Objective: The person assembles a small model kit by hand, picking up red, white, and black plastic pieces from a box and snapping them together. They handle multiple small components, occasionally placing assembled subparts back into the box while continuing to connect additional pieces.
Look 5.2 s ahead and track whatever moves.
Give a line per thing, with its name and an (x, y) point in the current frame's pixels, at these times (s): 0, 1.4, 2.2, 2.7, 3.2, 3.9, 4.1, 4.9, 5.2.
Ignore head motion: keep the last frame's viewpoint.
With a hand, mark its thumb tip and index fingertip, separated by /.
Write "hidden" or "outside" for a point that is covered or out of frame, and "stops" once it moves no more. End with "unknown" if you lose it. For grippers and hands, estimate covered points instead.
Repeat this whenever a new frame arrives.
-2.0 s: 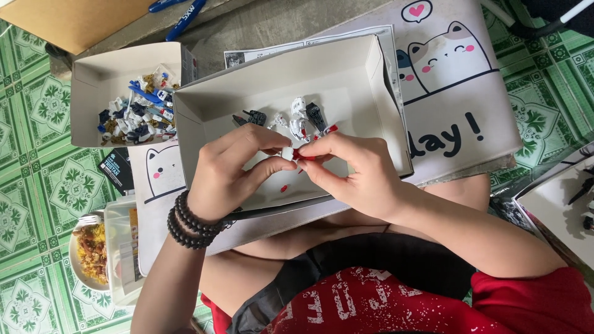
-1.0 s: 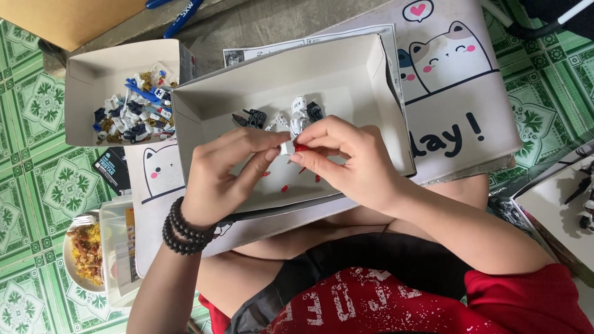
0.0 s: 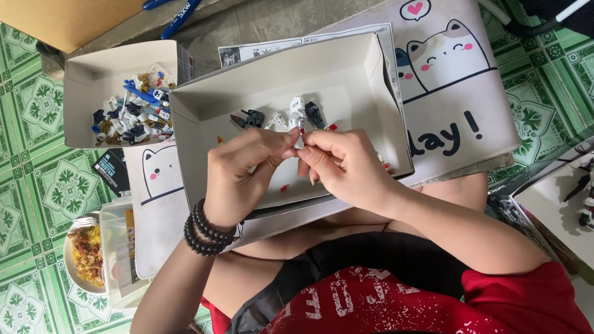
white and red shoulder armor piece: (300, 140) (295, 154) (280, 129) (280, 135) (273, 151) (269, 141) (266, 143) (254, 150) (250, 152)
white and red model arm assembly: (330, 128) (330, 128) (334, 139) (309, 133) (298, 146) (298, 146) (295, 151) (301, 152) (300, 137)
left hand: (293, 147)/(299, 145) (285, 159)/(294, 147) (278, 135)/(267, 95) (281, 148)/(277, 116) (283, 156)/(293, 129) (259, 142)/(276, 130) (269, 149)/(285, 135) (288, 158)/(289, 142) (242, 150)/(269, 107)
right hand: (303, 148)/(297, 163) (305, 165)/(303, 177) (339, 155)/(338, 133) (322, 147)/(306, 123) (311, 164)/(306, 131) (310, 166)/(299, 137) (311, 172)/(296, 143) (309, 170)/(303, 146) (312, 160)/(306, 133)

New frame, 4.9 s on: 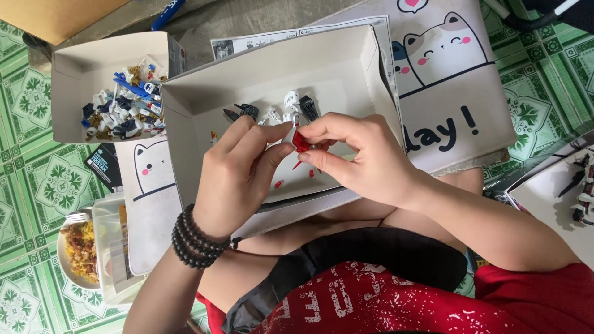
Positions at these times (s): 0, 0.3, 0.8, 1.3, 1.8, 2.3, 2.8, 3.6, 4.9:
white and red shoulder armor piece: (252, 140) (248, 142) (268, 145) (269, 155) (273, 144) (249, 45) (257, 50) (257, 44) (269, 44)
white and red model arm assembly: (300, 140) (299, 126) (296, 137) (295, 143) (297, 139) (275, 38) (277, 46) (282, 41) (286, 43)
left hand: (286, 148)/(288, 131) (240, 140)/(267, 96) (280, 156)/(240, 96) (266, 159)/(277, 132) (263, 153)/(276, 112) (239, 51)/outside (249, 54)/(245, 20) (252, 54)/(235, 18) (257, 52)/(245, 18)
right hand: (308, 160)/(301, 136) (311, 150)/(305, 123) (302, 158)/(296, 132) (309, 165)/(295, 137) (312, 154)/(301, 130) (288, 54)/(279, 33) (289, 59)/(280, 39) (294, 56)/(293, 15) (290, 69)/(279, 22)

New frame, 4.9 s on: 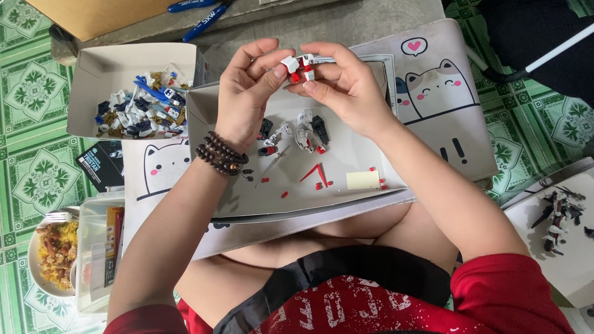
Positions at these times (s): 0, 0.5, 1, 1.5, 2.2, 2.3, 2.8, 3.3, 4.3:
white and red shoulder armor piece: (291, 68) (294, 73) (295, 74) (300, 87) (310, 80) (310, 79) (317, 69) (312, 69) (312, 66)
white and red model arm assembly: (308, 68) (305, 77) (310, 77) (320, 93) (331, 83) (333, 83) (343, 75) hidden hidden
small white and red joint piece: (320, 149) (320, 149) (320, 149) (320, 149) (310, 117) (309, 112) (301, 85) (301, 83) (305, 79)
left hand: (280, 72)/(274, 44) (284, 80)/(267, 37) (283, 79)/(267, 36) (290, 89)/(268, 42) (322, 152)/(324, 145) (322, 148)/(323, 143) (305, 96)/(294, 82) (309, 94)/(294, 74) (295, 77)/(293, 88)
right hand: (308, 89)/(304, 50) (304, 100)/(305, 64) (308, 99)/(297, 59) (307, 93)/(302, 76) (314, 84)/(310, 78) (316, 84)/(311, 75) (319, 77)/(316, 57) (314, 80)/(312, 61) (314, 75)/(315, 56)

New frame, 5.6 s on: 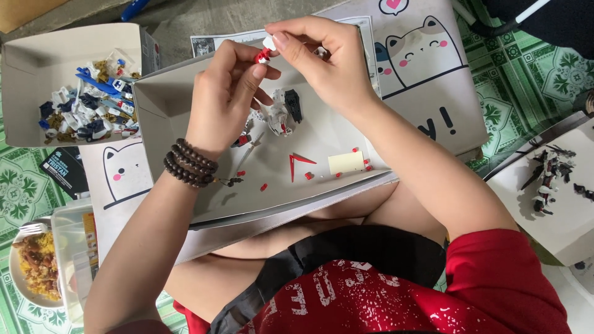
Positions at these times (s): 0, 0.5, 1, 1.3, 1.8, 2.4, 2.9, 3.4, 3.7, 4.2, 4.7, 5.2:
white and red shoulder armor piece: (268, 45) (262, 43) (265, 42) (271, 34) (266, 40) (259, 55) (264, 54) (268, 45) (265, 46) (263, 52) (264, 54) (263, 58)
white and red model arm assembly: (321, 52) (321, 56) (320, 56) (327, 51) (326, 56) (322, 65) stops
small white and red joint piece: (261, 58) (255, 53) (258, 55) (254, 55) (250, 55) (249, 65) (256, 62) (262, 59) (262, 60) (261, 66) hidden hidden
left hand: (266, 69)/(259, 64) (249, 58)/(257, 56) (250, 58)/(260, 64) (244, 57)/(256, 68) (234, 49)/(263, 72) (237, 54)/(264, 81) (246, 59)/(269, 70) (258, 67)/(275, 64) (258, 71)/(271, 58) (262, 78)/(264, 67) (256, 70)/(272, 75) (250, 63)/(271, 80)
right hand: (277, 42)/(268, 32) (278, 51)/(269, 40) (275, 52)/(269, 29) (280, 40)/(277, 21) (279, 50)/(275, 31) (273, 61)/(267, 48) (271, 62)/(266, 46) (280, 51)/(269, 35) (279, 52)/(268, 36) (276, 57)/(265, 40) (274, 59)/(263, 46) (274, 58)/(260, 49)

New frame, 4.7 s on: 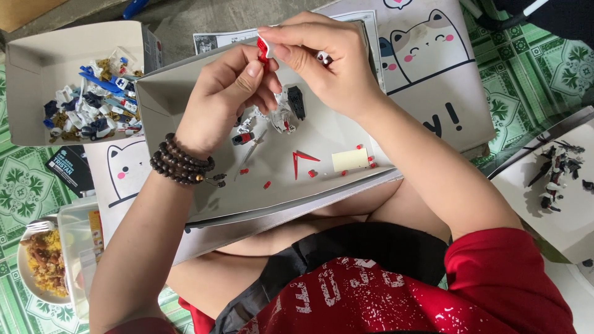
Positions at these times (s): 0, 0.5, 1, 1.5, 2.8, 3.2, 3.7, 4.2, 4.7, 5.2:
white and red shoulder armor piece: (265, 47) (263, 52) (266, 49) (270, 39) (259, 65) (259, 60) (264, 56) (263, 55) (261, 53) (256, 56)
white and red model arm assembly: (324, 58) (323, 56) (322, 55) (324, 51) (311, 66) (310, 60) (320, 55) (319, 55) (319, 57) (318, 61)
small white and red joint piece: hidden hidden hidden (255, 63) hidden (259, 74) (264, 73) stops
left hand: (257, 65)/(274, 69) (250, 57)/(273, 75) (251, 56)/(274, 57) (268, 75)/(254, 55) (273, 83)/(235, 49) (282, 89)/(244, 37) (282, 90)/(266, 41) (280, 84)/(263, 49) (280, 82)/(259, 45) (282, 77)/(261, 40)
right hand: (275, 52)/(263, 39) (274, 51)/(260, 42) (274, 50)/(261, 37) (277, 41)/(267, 26) (270, 71)/(257, 56) (267, 61)/(255, 48) (271, 56)/(273, 52) (273, 53)/(274, 55) (272, 49)/(273, 55) (272, 58)/(273, 52)

